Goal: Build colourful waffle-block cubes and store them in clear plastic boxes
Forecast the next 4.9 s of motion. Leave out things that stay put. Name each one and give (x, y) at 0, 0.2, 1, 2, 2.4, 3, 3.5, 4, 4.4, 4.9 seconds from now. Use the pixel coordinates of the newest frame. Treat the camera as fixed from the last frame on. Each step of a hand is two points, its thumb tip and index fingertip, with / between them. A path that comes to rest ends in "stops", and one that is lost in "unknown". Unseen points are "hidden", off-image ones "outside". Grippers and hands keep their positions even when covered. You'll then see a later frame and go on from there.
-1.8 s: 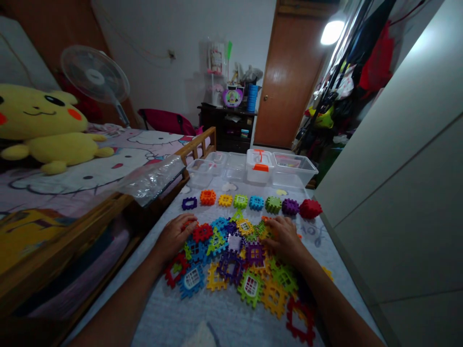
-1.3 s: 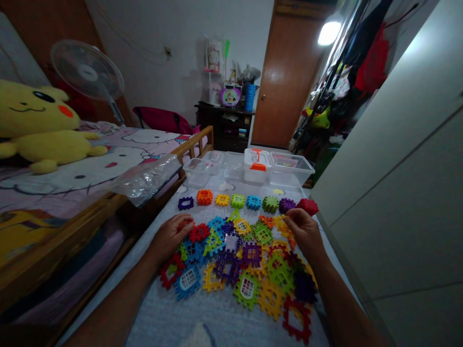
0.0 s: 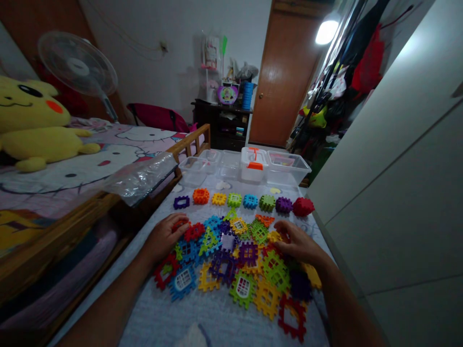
yellow square waffle piece: (276, 236) (275, 235) (272, 227) (216, 196) stops
yellow piece with white window: (239, 226) (239, 226) (239, 226) (239, 226) (239, 226) (252, 227) (264, 228) (265, 235) (264, 236) (260, 232)
right hand: (277, 242)/(275, 231) (272, 237)/(275, 228) (270, 233)/(270, 219) (214, 203)/(215, 192) (230, 197)/(230, 183) unknown

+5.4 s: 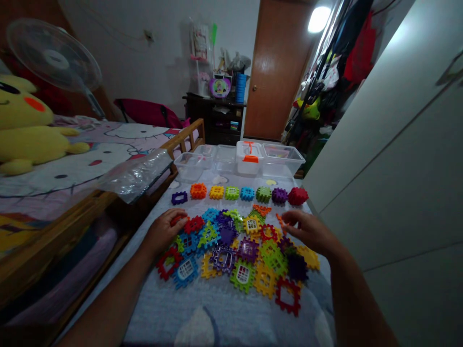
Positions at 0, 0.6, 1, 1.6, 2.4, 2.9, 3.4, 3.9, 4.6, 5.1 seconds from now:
lime green square waffle piece: (273, 256) (267, 255) (265, 251) (269, 231) (273, 233) (272, 234) (270, 231) (234, 190) stops
right hand: (283, 227)/(280, 222) (274, 253)/(267, 245) (269, 249)/(263, 246) (277, 232)/(275, 231) (276, 242)/(268, 224) (270, 247)/(264, 225) (270, 241)/(264, 224) (235, 198)/(234, 185) stops

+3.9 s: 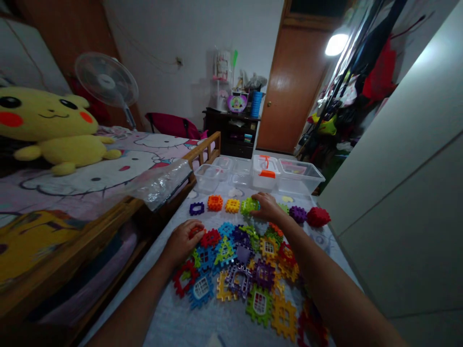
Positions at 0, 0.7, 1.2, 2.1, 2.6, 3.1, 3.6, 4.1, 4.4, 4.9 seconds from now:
red square waffle piece: (287, 254) (287, 254) (287, 254) (287, 254) (289, 251) (297, 239) (294, 238) (325, 217) (321, 211) (320, 214)
right hand: (252, 213)/(251, 200) (251, 209)/(249, 196) (249, 211)/(248, 199) (275, 218)/(272, 205) (291, 260)/(285, 248) (300, 234)/(292, 228) (291, 243)/(293, 233) (323, 226)/(319, 212) (326, 219)/(318, 206) (327, 232)/(321, 220)

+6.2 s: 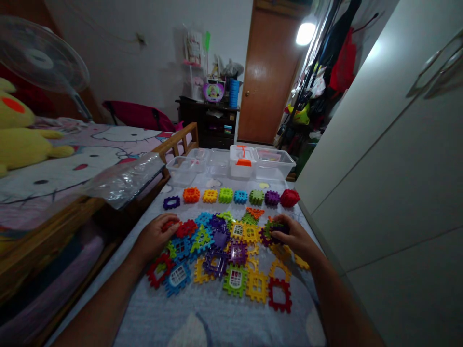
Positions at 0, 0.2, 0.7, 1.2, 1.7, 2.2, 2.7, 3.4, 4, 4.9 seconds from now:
dark purple solid waffle piece: (277, 231) (280, 229) (275, 234) (273, 244) (274, 241) (249, 232) (230, 233) (225, 227) (197, 224) (222, 237)
purple square waffle piece: (265, 236) (269, 223) (270, 224) (271, 225) (269, 223) hidden hidden hidden hidden hidden
green square waffle piece: (271, 228) (276, 223) (266, 227) (261, 237) (261, 237) hidden hidden hidden hidden hidden
left hand: (180, 224)/(180, 222) (180, 224)/(180, 222) (180, 224)/(180, 222) (180, 224)/(180, 222) (180, 223)/(180, 222) (179, 222)/(180, 221) (188, 222)/(189, 216) (224, 236)/(230, 216) (196, 232)/(204, 216) (222, 248)/(229, 235)
right hand: (271, 234)/(273, 224) (276, 224)/(280, 221) (274, 230)/(272, 223) (277, 232)/(274, 227) (273, 250)/(269, 233) (245, 241)/(245, 224) (256, 224)/(254, 219) (252, 228)/(250, 224) stops

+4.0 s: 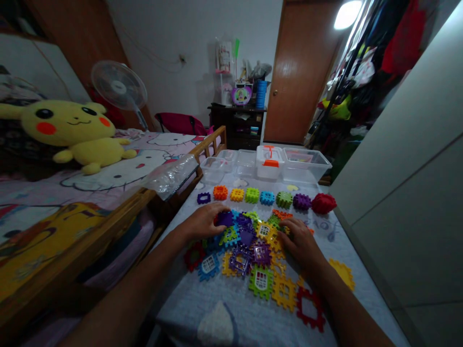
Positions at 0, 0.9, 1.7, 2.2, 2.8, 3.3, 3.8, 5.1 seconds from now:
dark purple solid waffle piece: (225, 220) (248, 236) (256, 238) (241, 234) (223, 228) (225, 229) (217, 223) (202, 194)
dark purple solid waffle piece: (246, 235) hidden hidden hidden (223, 231) (225, 232) (217, 226) (202, 196)
left hand: (224, 227)/(232, 213) (248, 246)/(255, 234) (258, 253)/(263, 233) (260, 250)/(270, 229) (217, 239)/(234, 223) (220, 240)/(234, 224) (213, 232)/(223, 215) (205, 200)/(200, 181)
right hand: (280, 231)/(277, 228) (281, 231)/(278, 228) (281, 231)/(279, 228) (281, 231)/(279, 227) (280, 231)/(278, 228) (281, 231)/(278, 228) (280, 232)/(279, 228) (291, 225)/(287, 220)

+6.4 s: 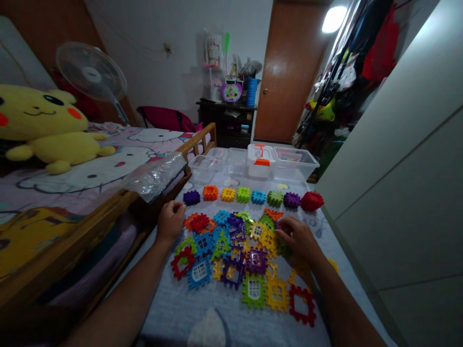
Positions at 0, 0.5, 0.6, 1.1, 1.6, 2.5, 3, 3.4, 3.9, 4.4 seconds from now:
purple square window piece: (256, 260) (257, 255) (257, 255) (254, 248) (260, 237) (295, 213) (285, 225) (285, 225) (295, 194) (294, 196)
purple square waffle piece: (281, 226) (281, 226) (281, 226) (281, 226) (281, 226) (281, 226) (284, 228) (284, 227) (294, 195) (293, 198)
right hand: (279, 227)/(280, 227) (256, 270)/(253, 259) (259, 264)/(254, 259) (257, 261)/(251, 245) (267, 236)/(259, 232) (292, 222)/(292, 209) (284, 233)/(279, 220) (286, 234)/(281, 217) (296, 199)/(294, 186) (298, 202)/(295, 186)

